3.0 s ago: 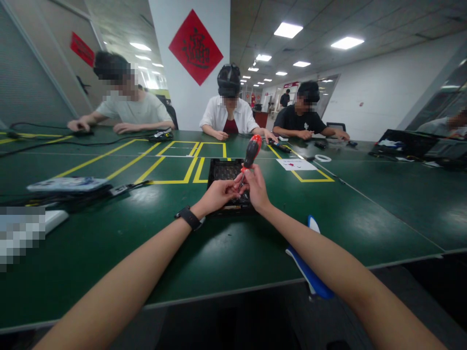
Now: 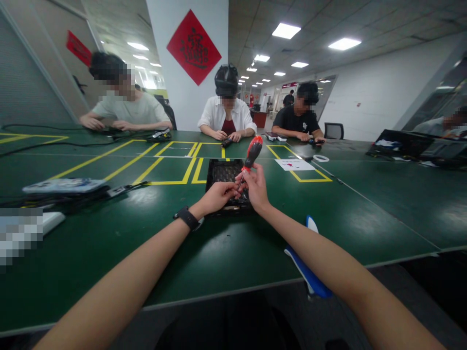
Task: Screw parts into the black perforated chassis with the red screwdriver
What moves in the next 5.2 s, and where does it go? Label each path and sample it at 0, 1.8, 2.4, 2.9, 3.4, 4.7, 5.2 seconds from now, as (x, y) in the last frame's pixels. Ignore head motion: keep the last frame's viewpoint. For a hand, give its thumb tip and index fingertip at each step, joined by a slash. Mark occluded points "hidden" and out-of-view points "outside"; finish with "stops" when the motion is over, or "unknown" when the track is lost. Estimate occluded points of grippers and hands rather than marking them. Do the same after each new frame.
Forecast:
red and black screwdriver: (249, 162) (264, 166) (270, 168) (270, 167) hidden (256, 176) (264, 177)
left hand: (238, 193)/(240, 197) (233, 184)/(235, 181) (233, 183)/(229, 176) (231, 181)/(230, 179) (231, 184)/(233, 182) (228, 175)/(233, 186) (229, 175)/(233, 184)
right hand: (246, 171)/(248, 167) (258, 165)/(256, 168) (272, 162)/(265, 170) (274, 162)/(265, 171) unknown

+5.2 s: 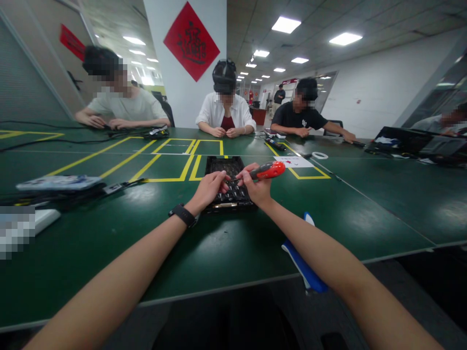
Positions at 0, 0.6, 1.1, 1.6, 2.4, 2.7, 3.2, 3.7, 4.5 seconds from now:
red and black screwdriver: (260, 173) (260, 165) (258, 165) (259, 166) (253, 160) (249, 160) (248, 159) stops
left hand: (225, 171)/(230, 181) (232, 177)/(231, 198) (236, 181)/(233, 201) (237, 184)/(233, 203) (238, 193)/(237, 195) (240, 195)/(237, 195) (239, 193)/(237, 195) (240, 196)/(235, 194) (241, 197)/(235, 196)
right hand: (243, 172)/(241, 176) (248, 166)/(246, 177) (246, 167)/(245, 178) (247, 166)/(245, 178) (244, 165)/(242, 168) (243, 165)/(240, 167) stops

